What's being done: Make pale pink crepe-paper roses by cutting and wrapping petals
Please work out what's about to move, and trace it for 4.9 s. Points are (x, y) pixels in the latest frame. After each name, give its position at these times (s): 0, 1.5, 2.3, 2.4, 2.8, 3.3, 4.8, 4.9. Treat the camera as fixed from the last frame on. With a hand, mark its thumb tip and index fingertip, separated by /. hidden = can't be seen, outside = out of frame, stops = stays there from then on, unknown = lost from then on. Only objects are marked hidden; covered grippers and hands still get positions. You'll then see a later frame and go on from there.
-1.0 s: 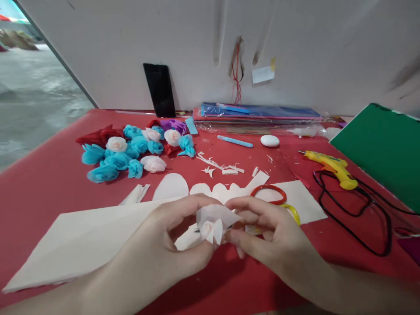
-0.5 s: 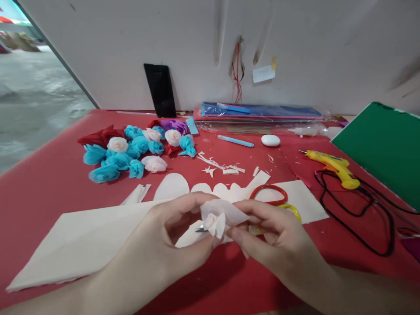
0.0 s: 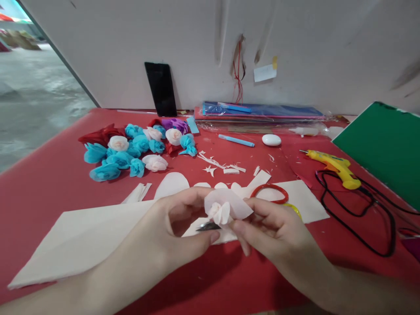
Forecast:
pale pink crepe-paper rose on a thin stem: (223, 208) (221, 207) (224, 227) (225, 231) (226, 223) (225, 220) (224, 231) (224, 232)
left hand: (222, 231)/(228, 213) (224, 243)/(215, 201) (214, 237)/(222, 224) (205, 237)/(223, 227) (197, 236)/(218, 235) (206, 219)/(203, 228) (204, 235)/(199, 243) (203, 236)/(201, 244)
right hand: (223, 224)/(225, 232) (222, 217)/(236, 242) (210, 243)/(224, 250) (214, 246)/(229, 257) (207, 241)/(222, 245) (221, 226)/(237, 256) (215, 242)/(228, 253) (213, 242)/(225, 253)

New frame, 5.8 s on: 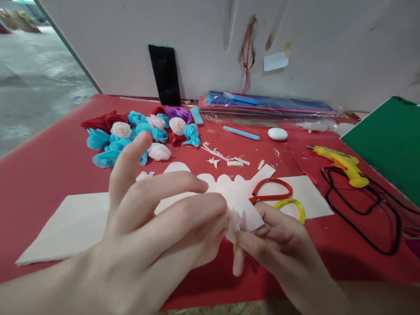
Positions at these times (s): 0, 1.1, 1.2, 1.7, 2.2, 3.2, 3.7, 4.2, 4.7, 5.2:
pale pink crepe-paper rose on a thin stem: (241, 219) (235, 221) (234, 221) (233, 222) (232, 222) (238, 228) (244, 225) (233, 209) (230, 251) (229, 230)
right hand: (230, 228)/(239, 244) (228, 235)/(237, 260) (228, 234)/(235, 258) (225, 237)/(235, 257) (224, 241)/(236, 264) (236, 249)/(244, 267) (248, 243)/(257, 259) (230, 219)/(233, 242) (217, 242)/(220, 252) (220, 230)/(221, 249)

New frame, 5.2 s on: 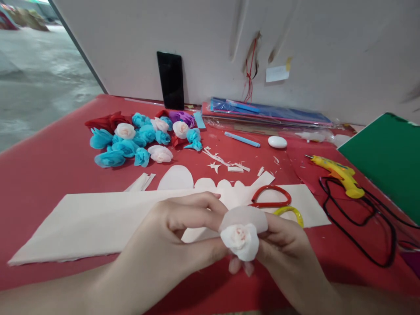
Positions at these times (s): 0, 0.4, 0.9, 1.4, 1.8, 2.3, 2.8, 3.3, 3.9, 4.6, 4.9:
pale pink crepe-paper rose on a thin stem: (241, 235) (237, 210) (237, 206) (232, 213) (226, 215) (231, 211) (240, 222) (247, 229) (244, 221) (250, 226) (250, 224)
left hand: (231, 228)/(239, 264) (234, 222)/(237, 250) (236, 223)/(236, 251) (233, 224)/(233, 245) (235, 219)/(226, 226) (232, 220)/(228, 229) (219, 216)/(233, 229) (219, 224)/(231, 254) (209, 236)/(249, 256) (208, 235)/(253, 238) (211, 236)/(228, 256)
right hand: (234, 235)/(234, 253) (225, 226)/(232, 231) (232, 218)/(228, 233) (225, 226)/(223, 234) (215, 235)/(219, 249) (226, 224)/(227, 247) (229, 239)/(241, 252) (235, 241)/(247, 259) (240, 242)/(249, 257) (235, 248)/(249, 262) (232, 252)/(248, 264)

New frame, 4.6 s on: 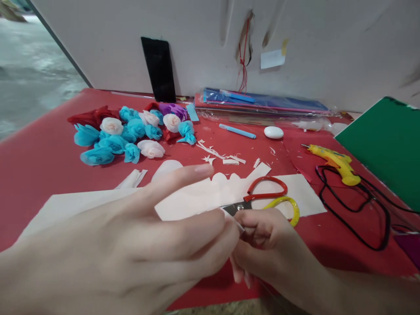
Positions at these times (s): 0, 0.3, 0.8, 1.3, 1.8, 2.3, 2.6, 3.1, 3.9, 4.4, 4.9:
pale pink crepe-paper rose on a thin stem: (233, 220) (233, 218) (232, 215) (220, 208) (227, 212) (226, 220) (226, 238) (222, 243) (211, 263) (212, 241) (210, 217)
left hand: (182, 233)/(233, 234) (181, 235)/(208, 254) (196, 234)/(198, 251) (191, 212)/(194, 219) (194, 215)/(194, 231) (182, 208)/(196, 233) (199, 224)/(205, 250) (202, 245)/(200, 268) (206, 252)/(201, 279) (201, 234)/(196, 258) (210, 227)/(215, 245)
right hand: (218, 244)/(232, 259) (213, 250)/(231, 262) (210, 238)/(227, 251) (217, 219)/(222, 242) (221, 228)/(220, 265) (224, 233)/(237, 282) (232, 244)/(213, 273) (226, 239)/(207, 234) (225, 256)/(211, 240) (224, 231)/(211, 237) (211, 235)/(206, 284)

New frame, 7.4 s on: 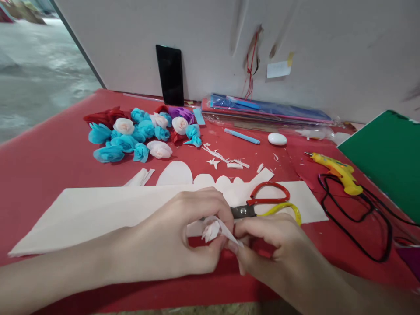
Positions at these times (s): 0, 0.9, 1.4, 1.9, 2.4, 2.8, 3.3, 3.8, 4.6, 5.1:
pale pink crepe-paper rose on a thin stem: (215, 229) (214, 223) (213, 232) (213, 226) (218, 226) (217, 226) (213, 222) (211, 215) (227, 206) (227, 223)
left hand: (213, 235)/(227, 243) (213, 230)/(221, 234) (210, 235)/(226, 241) (211, 225)/(219, 232) (220, 220)/(226, 234) (216, 219)/(229, 232) (208, 222)/(218, 230) (214, 213)/(219, 216) (211, 190)/(223, 200) (213, 204)/(218, 220)
right hand: (234, 243)/(244, 268) (235, 224)/(230, 249) (231, 242)/(243, 275) (243, 220)/(229, 247) (237, 233)/(240, 259) (233, 232)/(245, 266) (235, 224)/(227, 244) (229, 218)/(223, 226) (231, 207)/(247, 233) (229, 218)/(247, 243)

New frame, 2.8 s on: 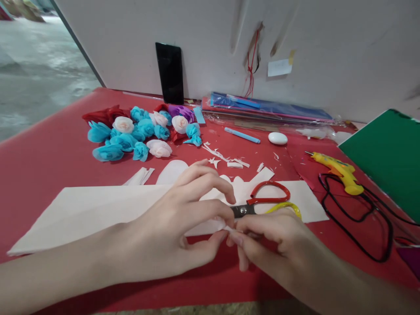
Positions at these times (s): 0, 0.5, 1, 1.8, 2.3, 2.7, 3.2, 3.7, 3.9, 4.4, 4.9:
pale pink crepe-paper rose on a thin stem: (218, 225) (213, 221) (212, 214) (228, 205) (229, 222) (231, 222) (230, 235) (229, 239) (225, 242) (223, 266) (221, 267)
left hand: (217, 218)/(230, 232) (208, 221)/(219, 230) (215, 212)/(220, 215) (212, 188)/(224, 198) (214, 203)/(219, 219) (204, 211)/(212, 228) (205, 214)/(215, 227) (210, 221)/(226, 234) (214, 216)/(226, 233) (218, 238)/(225, 259) (221, 245)/(228, 266)
right hand: (234, 231)/(247, 266) (236, 224)/(228, 244) (230, 217)/(224, 225) (233, 206)/(249, 233) (230, 217)/(248, 243) (230, 213)/(247, 236) (228, 224)/(246, 249) (228, 227)/(252, 250) (226, 231)/(248, 254) (223, 242)/(254, 267) (227, 250)/(246, 267)

